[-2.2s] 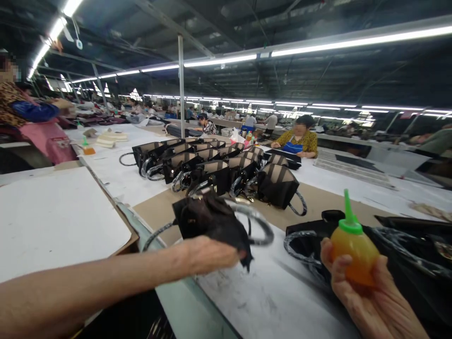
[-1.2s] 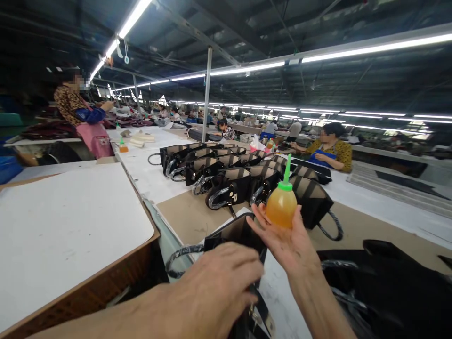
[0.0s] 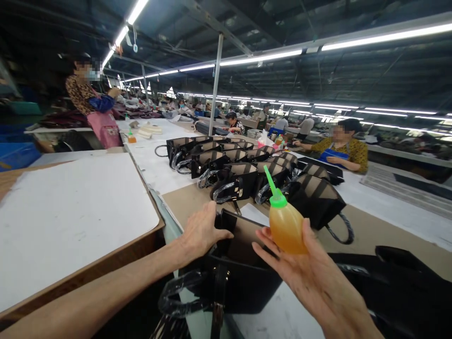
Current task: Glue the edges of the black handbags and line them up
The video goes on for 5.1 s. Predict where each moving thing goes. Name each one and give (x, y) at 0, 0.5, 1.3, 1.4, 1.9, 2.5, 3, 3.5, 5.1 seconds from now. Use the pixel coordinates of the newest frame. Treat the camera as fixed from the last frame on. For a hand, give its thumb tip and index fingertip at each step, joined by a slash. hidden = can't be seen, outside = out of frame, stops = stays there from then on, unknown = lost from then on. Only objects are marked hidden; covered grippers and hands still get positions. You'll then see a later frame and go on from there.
glue squeeze bottle with green nozzle: (287, 227) (284, 225) (368, 267) (382, 283) (338, 275) (326, 270) (331, 281) (322, 292) (313, 310)
black handbag with beige side panels: (233, 268) (236, 266) (232, 255) (218, 259) (218, 272) (217, 273) (217, 276) (218, 275) (219, 231)
left hand: (230, 235)/(216, 219) (222, 229)/(223, 226) (248, 201)/(245, 204) (246, 209)/(246, 211) (247, 238)/(248, 237) (247, 243)/(248, 239) (248, 244)/(249, 242) (248, 243)/(249, 241) (243, 213)/(243, 215)
right hand: (301, 219)/(274, 219) (296, 217)/(272, 219) (385, 259)/(345, 249) (394, 278)/(366, 264) (338, 279)/(349, 256) (324, 279)/(334, 255) (328, 291)/(337, 265) (320, 302)/(327, 273) (318, 309)/(317, 291)

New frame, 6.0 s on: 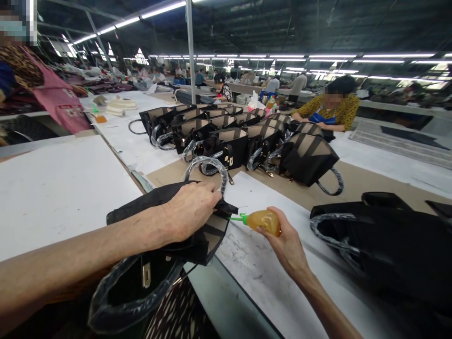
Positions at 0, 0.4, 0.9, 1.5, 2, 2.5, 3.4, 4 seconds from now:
glue squeeze bottle with green nozzle: (263, 222) (263, 231) (262, 238) (261, 249) (258, 260) (256, 276) (257, 284) (262, 296)
black handbag with beige side panels: (177, 226) (174, 235) (171, 244) (171, 247) stops
left hand: (209, 205)/(212, 207) (199, 225)/(212, 217) (191, 241)/(207, 228) (188, 246)/(207, 230) (190, 246)/(208, 229) (190, 243)/(207, 231) (189, 244)/(208, 230) (195, 240)/(209, 229)
right hand: (261, 226)/(267, 210) (262, 232)/(267, 219) (261, 238)/(264, 226) (261, 248)/(263, 235) (258, 260)/(260, 246) (256, 277)/(257, 258) (259, 277)/(253, 267) (261, 291)/(267, 272)

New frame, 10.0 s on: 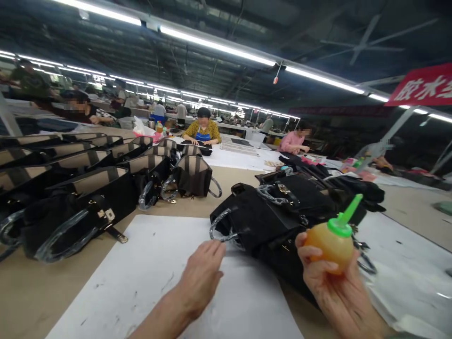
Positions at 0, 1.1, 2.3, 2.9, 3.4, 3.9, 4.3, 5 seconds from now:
glue squeeze bottle with green nozzle: (330, 246) (318, 264) (273, 217) (207, 198) (169, 234) (228, 267) (249, 287) (178, 225)
black handbag with beige side panels: (256, 222) (164, 322) (210, 324) hidden hidden outside outside (124, 289)
left hand: (228, 265)/(232, 246) (100, 268)/(110, 258) outside/(194, 327) unknown
right hand: (354, 255)/(316, 232) (349, 286)/(298, 241) (308, 230)/(256, 196) (216, 200)/(203, 189) (177, 222)/(167, 227) (233, 255)/(216, 258) (256, 277)/(239, 270) (188, 208)/(183, 205)

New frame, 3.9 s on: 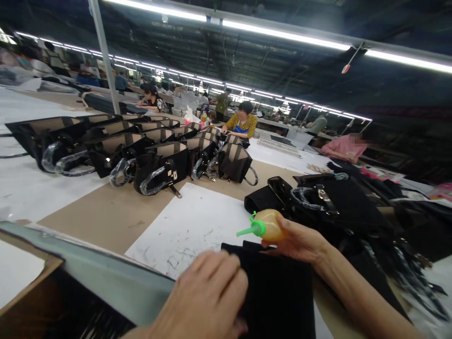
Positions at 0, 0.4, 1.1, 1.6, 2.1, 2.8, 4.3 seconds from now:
glue squeeze bottle with green nozzle: (269, 226) (286, 245) (239, 184) (238, 169) (234, 174) (236, 176) (279, 207)
black handbag with beige side panels: (268, 292) (281, 297) (204, 210) (198, 210) (182, 219) (194, 214) (178, 227)
left hand: (237, 299)/(244, 258) (258, 329)/(248, 313) (200, 249)/(197, 243) (204, 211)/(226, 203) (142, 213)/(131, 219) (202, 198)/(189, 197) (198, 188)/(202, 193)
right hand: (276, 218)/(259, 219) (295, 238)/(278, 232) (251, 171)/(241, 173) (249, 160)/(239, 162) (241, 163)/(233, 165) (246, 167)/(235, 170) (279, 203)/(277, 194)

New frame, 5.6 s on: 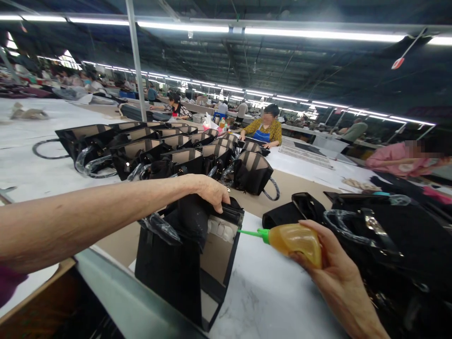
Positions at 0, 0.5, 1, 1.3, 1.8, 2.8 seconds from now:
glue squeeze bottle with green nozzle: (295, 244) (298, 245) (294, 250) (292, 257) (287, 278) (292, 286)
left hand: (219, 212)/(222, 216) (220, 214)/(225, 218) (221, 215)/(225, 219) (221, 216)/(226, 219) (221, 219)/(227, 223) (221, 223)/(227, 226)
right hand: (293, 249)/(301, 224) (295, 249)/(304, 224) (290, 254)/(298, 229) (289, 263)/(295, 236) (285, 284)/(290, 255) (286, 293)/(296, 263)

